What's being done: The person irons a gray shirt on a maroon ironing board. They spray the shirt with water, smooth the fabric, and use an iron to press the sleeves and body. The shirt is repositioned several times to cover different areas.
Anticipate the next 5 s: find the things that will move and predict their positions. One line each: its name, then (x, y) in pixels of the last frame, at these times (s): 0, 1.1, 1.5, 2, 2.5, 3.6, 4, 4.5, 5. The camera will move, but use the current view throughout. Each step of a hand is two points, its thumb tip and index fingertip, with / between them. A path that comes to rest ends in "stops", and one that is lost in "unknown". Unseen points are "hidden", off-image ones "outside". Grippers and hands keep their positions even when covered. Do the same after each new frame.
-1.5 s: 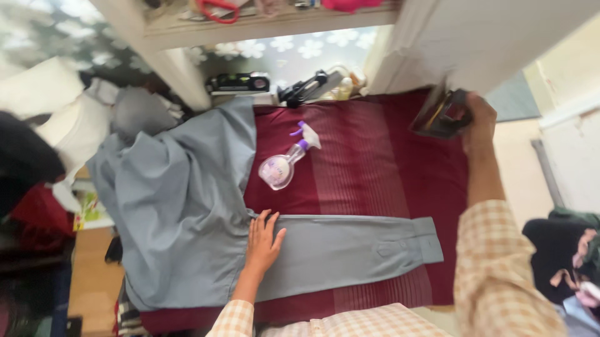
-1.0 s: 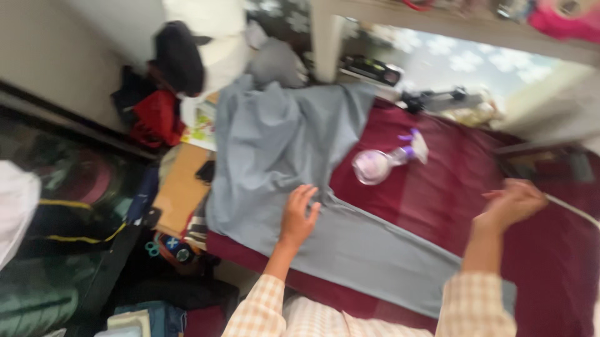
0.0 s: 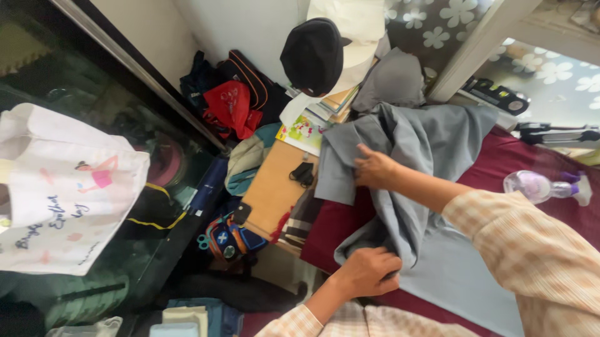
gray long-sleeved shirt: (412, 187) outside (460, 325) (501, 278) (519, 262) (522, 272) stops
clear spray bottle with purple and white trigger: (544, 187) (544, 187) (544, 187) (544, 187) (544, 187) (561, 235) outside outside outside
left hand: (395, 274)/(390, 269) outside unknown
right hand: (370, 182)/(365, 181) outside (506, 335)/(496, 321) outside outside outside outside outside outside

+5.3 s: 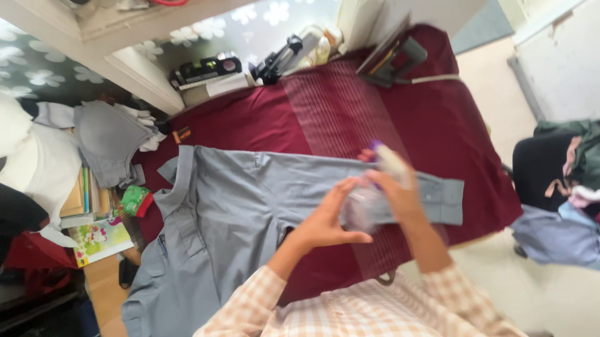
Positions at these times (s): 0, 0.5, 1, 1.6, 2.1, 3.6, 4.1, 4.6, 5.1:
gray long-sleeved shirt: (248, 215) (248, 215) (223, 232) (218, 231) (217, 226) (224, 215) (218, 223) (219, 228) (214, 229)
corded clothes iron: (394, 56) (380, 67) (243, 173) (175, 189) (160, 176) (231, 206) (211, 199) (206, 183) (197, 182)
clear spray bottle with purple and white trigger: (370, 195) (292, 118) (290, 113) stops
left hand: (357, 222)/(345, 179) (285, 142)/(267, 110) (165, 164)/(155, 163) (155, 153)/(159, 161) (159, 152)/(162, 161) (161, 147)/(168, 153) (159, 146)/(165, 153) (217, 241)/(217, 234) (213, 243)/(211, 241)
right hand: (375, 177)/(375, 151) (385, 76)/(397, 60) (255, 168)/(270, 154) (189, 180)/(195, 165) (182, 174)/(190, 160) (246, 200)/(256, 184) (230, 198)/(237, 183) (219, 177)/(229, 166) (212, 177)/(221, 168)

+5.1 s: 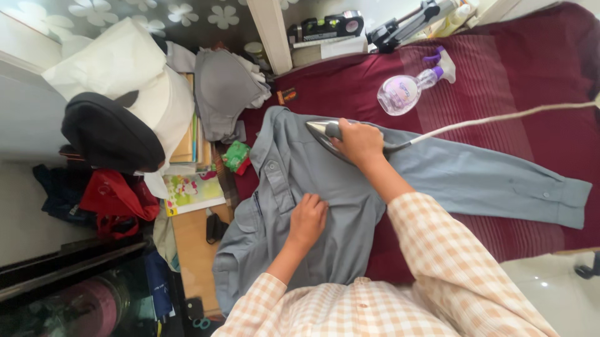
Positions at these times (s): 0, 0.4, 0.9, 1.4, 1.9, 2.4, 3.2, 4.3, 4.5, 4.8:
gray long-sleeved shirt: (342, 192) (343, 188) (338, 188) (339, 193) (337, 190) (339, 188) (340, 186) (374, 192) stops
corded clothes iron: (342, 140) (402, 156) (422, 182) (380, 167) (380, 155) (382, 163) (415, 151) (470, 168) (466, 186) (456, 188)
left hand: (326, 208)/(325, 206) (326, 208)/(322, 206) (367, 240)/(372, 226) (370, 246)/(360, 243) (369, 245)/(361, 244) (369, 244)/(360, 242) (370, 242)/(360, 241) (374, 144)/(366, 117) (372, 142)/(366, 116) (367, 140)/(354, 115)
right hand: (335, 141)/(346, 133) (389, 160)/(406, 152) (408, 177)/(430, 175) (377, 157)/(394, 160) (375, 147)/(393, 149) (378, 154)/(395, 155) (404, 154)/(422, 146) (459, 170)/(481, 168) (455, 180)/(461, 169) (448, 197)/(459, 189)

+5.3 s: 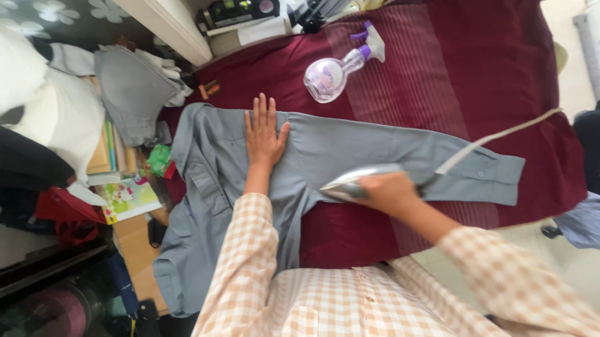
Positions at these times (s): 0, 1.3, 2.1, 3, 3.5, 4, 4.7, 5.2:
corded clothes iron: (367, 184) (389, 157) (381, 131) (368, 187) (401, 176) (384, 181) (333, 155) (399, 161)
left hand: (289, 124)/(271, 100) (292, 119)/(274, 95) (290, 119)/(272, 94) (291, 115)/(274, 91) (291, 115)/(274, 90) (290, 114)/(273, 90) (281, 113)/(271, 91) (286, 112)/(278, 89)
right hand: (356, 197)/(367, 188) (375, 150)/(396, 145) (370, 136)/(389, 128) (353, 182)/(372, 176) (400, 166)/(418, 170) (382, 170)/(401, 171) (330, 152)/(341, 145) (401, 162)/(413, 159)

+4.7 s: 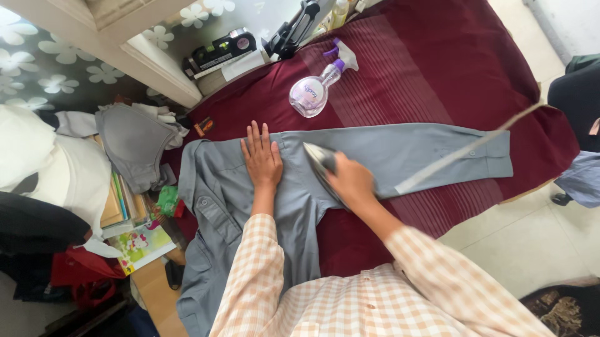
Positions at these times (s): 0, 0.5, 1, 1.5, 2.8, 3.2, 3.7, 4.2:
gray long-sleeved shirt: (291, 197) (291, 197) (291, 197) (291, 197) (274, 200) (202, 178) (222, 169) (263, 190)
corded clothes iron: (330, 171) (391, 166) (460, 160) (496, 194) (451, 85) stops
left hand: (274, 143)/(263, 125) (280, 141)/(269, 122) (280, 140)/(270, 121) (280, 140)/(271, 121) (213, 183)/(203, 167) (2, 141)/outside (114, 249)/(106, 248) (250, 273)/(239, 262)
right hand: (326, 169)/(335, 162) (394, 167)/(404, 163) (455, 152)/(471, 154) (486, 190)/(505, 189) (464, 151)/(458, 130) (465, 60)/(463, 55) (443, 112)/(437, 106) (482, 153)/(481, 141)

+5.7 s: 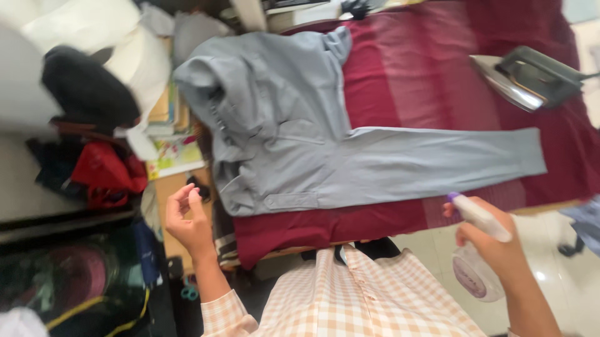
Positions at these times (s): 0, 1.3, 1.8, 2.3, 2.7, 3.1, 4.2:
gray long-sleeved shirt: (309, 140) (309, 140) (293, 127) (287, 127) (289, 129) (284, 129) (295, 141)
corded clothes iron: (525, 79) (511, 71) (392, 142) (380, 153) (350, 154) (345, 161) (341, 196)
clear spray bottle with purple and white trigger: (478, 255) (385, 62) stops
left hand: (197, 189)/(197, 184) (374, 86)/(368, 69) (332, 126)/(327, 122) (332, 125)/(328, 120) (328, 117)/(328, 117) (315, 123)/(316, 122) (283, 192)/(280, 194)
right hand: (461, 231)/(449, 215) (495, 73)/(512, 62) (379, 147)/(392, 139) (369, 151)/(388, 146) (350, 143)/(364, 148) (342, 148)/(356, 152) (336, 177)/(351, 178)

